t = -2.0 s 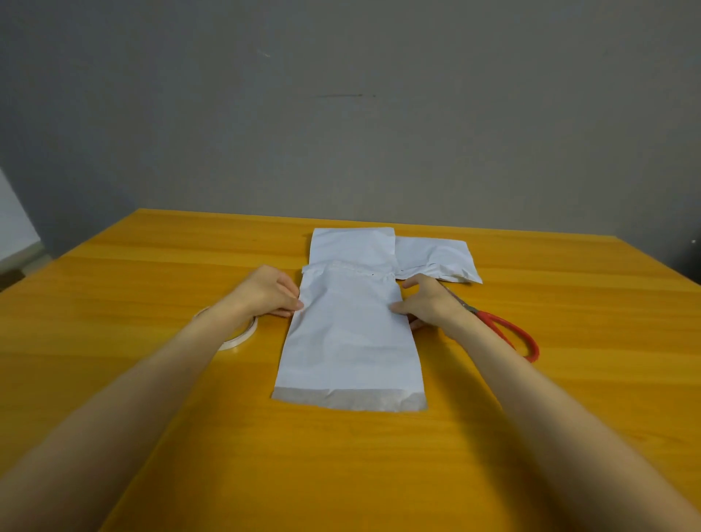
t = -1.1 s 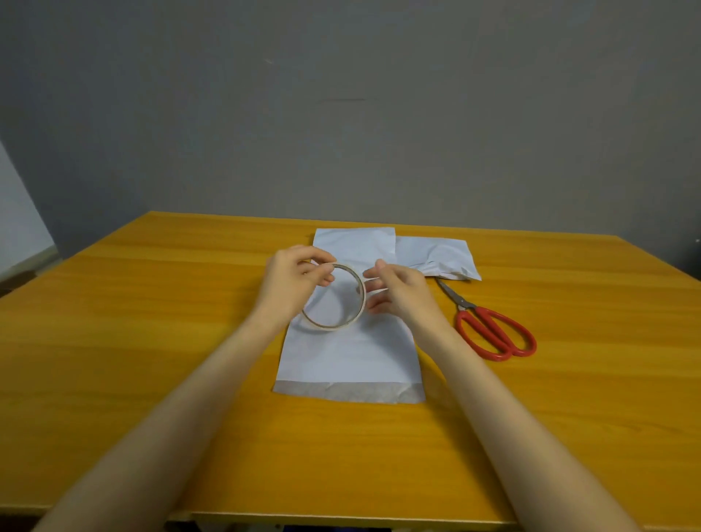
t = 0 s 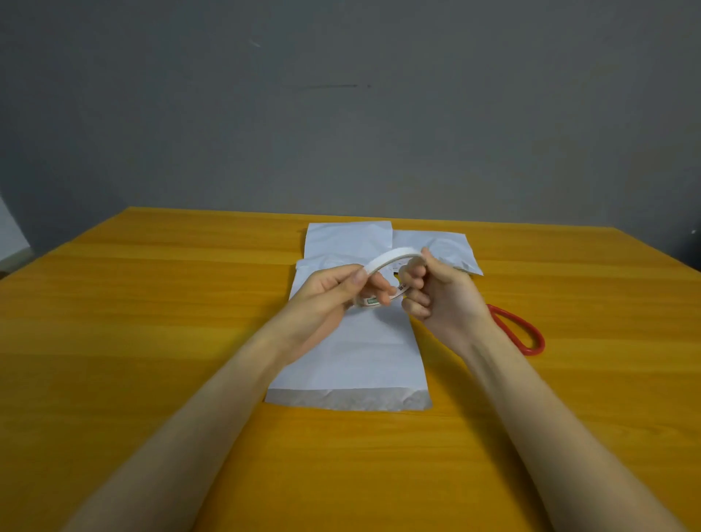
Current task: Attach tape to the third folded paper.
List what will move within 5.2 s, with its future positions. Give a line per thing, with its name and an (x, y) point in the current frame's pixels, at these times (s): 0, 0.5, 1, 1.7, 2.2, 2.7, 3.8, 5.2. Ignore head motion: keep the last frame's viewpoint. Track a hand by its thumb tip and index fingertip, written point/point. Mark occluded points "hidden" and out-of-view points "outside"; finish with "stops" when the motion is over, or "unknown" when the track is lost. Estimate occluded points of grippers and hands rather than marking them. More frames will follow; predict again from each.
roll of white tape: (388, 277) (372, 295) (384, 286) (384, 293) (392, 286) (379, 299) (392, 290) (461, 314)
left hand: (373, 270)/(395, 287) (361, 270)/(382, 271) (373, 274)/(388, 295) (371, 284)/(388, 305) (364, 289)/(396, 297) (370, 290)/(361, 317) (365, 295)/(378, 314) (314, 343)/(340, 314)
right hand: (418, 249)/(422, 273) (395, 257)/(402, 299) (404, 261)/(415, 281) (405, 273)/(411, 291) (421, 262)/(430, 278) (397, 271)/(417, 292) (429, 260)/(435, 279) (418, 325)/(392, 292)

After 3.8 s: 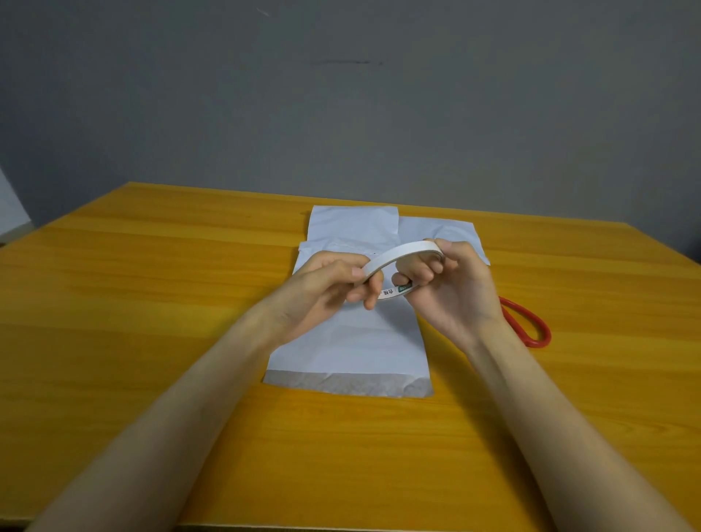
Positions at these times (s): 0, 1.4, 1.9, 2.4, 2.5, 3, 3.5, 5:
white paper bag with gray flap: (352, 326) (356, 316) (344, 313) (345, 284) (342, 285) (348, 292) (350, 288) (363, 297)
roll of white tape: (401, 271) (473, 298) (473, 298) (473, 298) (473, 298) (473, 298) (473, 298) (432, 242)
left hand: (371, 277)/(383, 296) (314, 326)/(342, 297) unknown
right hand: (440, 242)/(444, 264) (422, 312)/(397, 277) (388, 355)/(369, 288) (392, 295)/(401, 325) (393, 286)/(425, 315) (401, 300)/(415, 313) (398, 289)/(395, 277) (431, 248)/(429, 254)

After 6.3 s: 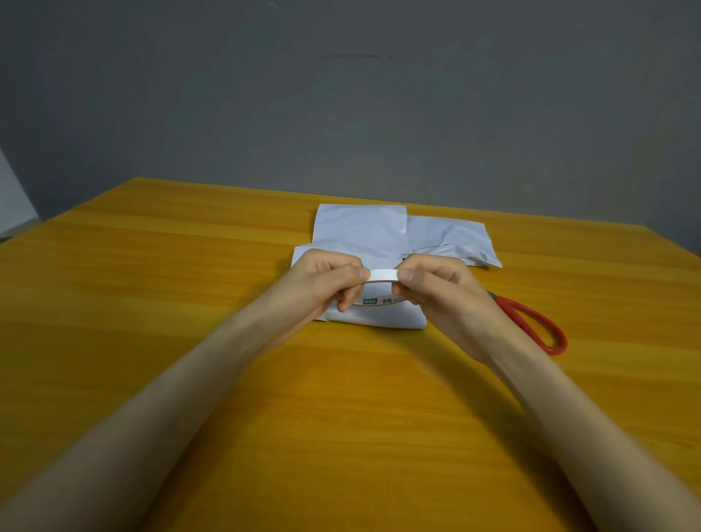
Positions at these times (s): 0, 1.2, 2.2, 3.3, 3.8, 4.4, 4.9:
roll of white tape: (380, 286) (379, 275) (384, 255) (388, 292) (388, 280) (391, 280) (419, 282)
left hand: (377, 272)/(359, 303) (352, 246)/(368, 259) (336, 239)/(354, 244) (362, 270)/(374, 286) (357, 263)/(364, 276) (355, 232)/(359, 200) (398, 254)/(407, 249)
right hand: (390, 274)/(388, 294) (407, 259)/(393, 279) (413, 268)/(394, 278) (391, 274)/(362, 259) (400, 265)/(387, 275) (401, 263)/(386, 281) (437, 225)/(360, 274)

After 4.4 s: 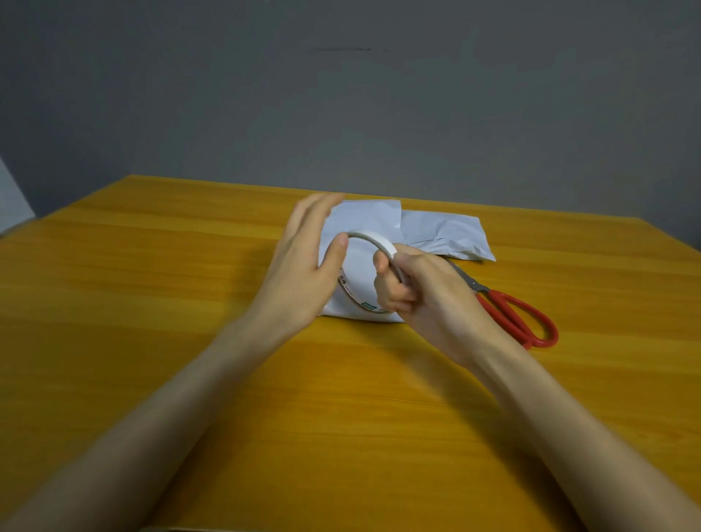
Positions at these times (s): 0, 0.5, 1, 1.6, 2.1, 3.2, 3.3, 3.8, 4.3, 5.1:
roll of white tape: (369, 272) (390, 275) (394, 274) (444, 270) (423, 288) (448, 299) (445, 297) (442, 276) (450, 282) (462, 275)
left hand: (344, 226)/(348, 194) (387, 248)/(396, 242) (381, 230)/(390, 237) (381, 256)/(394, 255) (407, 274)/(408, 282) (394, 265)/(409, 262) (387, 261)/(393, 257) (380, 239)/(381, 240) (347, 231)/(340, 212) (349, 251)/(345, 249)
right hand: (390, 257)/(374, 275) (423, 219)/(350, 268) (389, 252)/(383, 252) (383, 280)/(389, 253) (390, 274)/(408, 249) (392, 268)/(393, 277) (385, 263)/(390, 266) (388, 239)/(389, 253) (402, 239)/(404, 246) (429, 232)/(426, 236)

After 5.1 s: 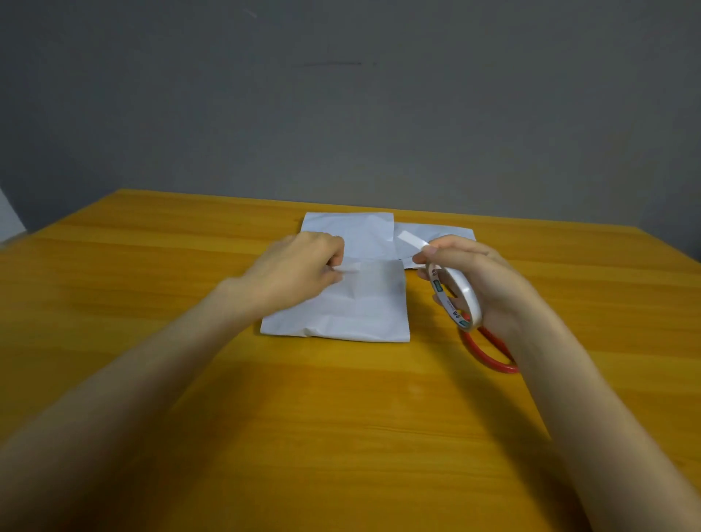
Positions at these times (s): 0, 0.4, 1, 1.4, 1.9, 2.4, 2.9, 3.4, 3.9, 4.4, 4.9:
white paper bag with gray flap: (344, 301) (344, 303) (317, 296) (321, 305) (315, 305) (313, 310) (323, 320) (315, 324) (309, 325) (284, 295) (283, 295)
roll of white tape: (453, 295) (464, 283) (364, 291) (360, 298) (350, 301) (346, 302) (345, 315) (338, 322) stops
left hand: (339, 269)/(334, 267) (312, 334)/(331, 323) (320, 351)/(332, 341) (279, 300)/(284, 299) (281, 290)/(259, 280) (276, 305)/(265, 296) (268, 316)/(262, 299) (267, 314)/(264, 296) (266, 314)/(264, 297) stops
right hand: (419, 251)/(415, 255) (449, 229)/(447, 234) (339, 239)/(345, 251) (328, 252)/(332, 263) (311, 259)/(314, 272) (299, 269)/(303, 281) (280, 309)/(299, 300) (280, 306)/(298, 303) (281, 309)/(300, 300) stops

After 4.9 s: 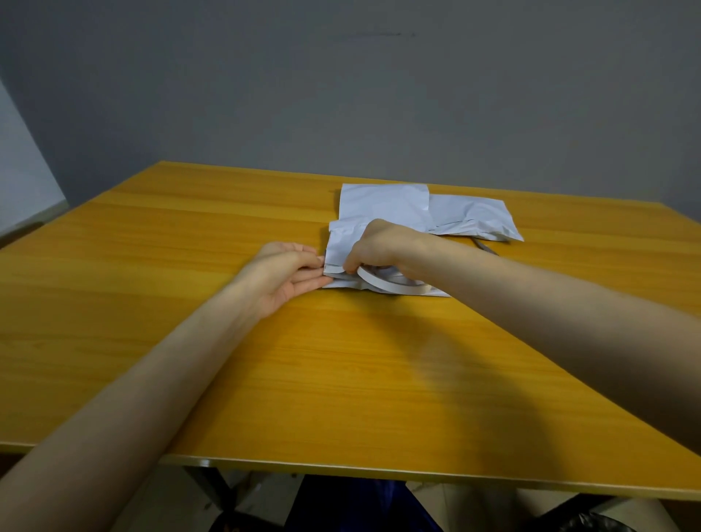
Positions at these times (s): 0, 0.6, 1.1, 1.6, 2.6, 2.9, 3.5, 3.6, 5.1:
white paper bag with gray flap: (342, 250) (348, 251) (358, 252) (362, 256) (366, 263) (366, 263) (366, 257) (366, 256) (376, 263)
roll of white tape: (394, 279) (402, 270) (414, 285) (415, 299) (418, 270) (419, 271) (421, 278) (421, 277) (454, 298)
left hand: (323, 264)/(323, 253) (337, 271)/(327, 255) (326, 267)/(317, 250) (327, 271)/(316, 254) (319, 244)/(320, 243) (337, 262)/(338, 261) (343, 268)/(341, 264) (343, 267)/(341, 263) (365, 264)/(355, 255)
right hand: (344, 264)/(356, 254) (352, 281)/(365, 265) (365, 284)/(370, 281) (366, 292)/(376, 275) (371, 250)/(377, 266) (372, 252)/(382, 265) (376, 253)/(393, 269) (374, 250)/(389, 268) (394, 282)/(407, 304)

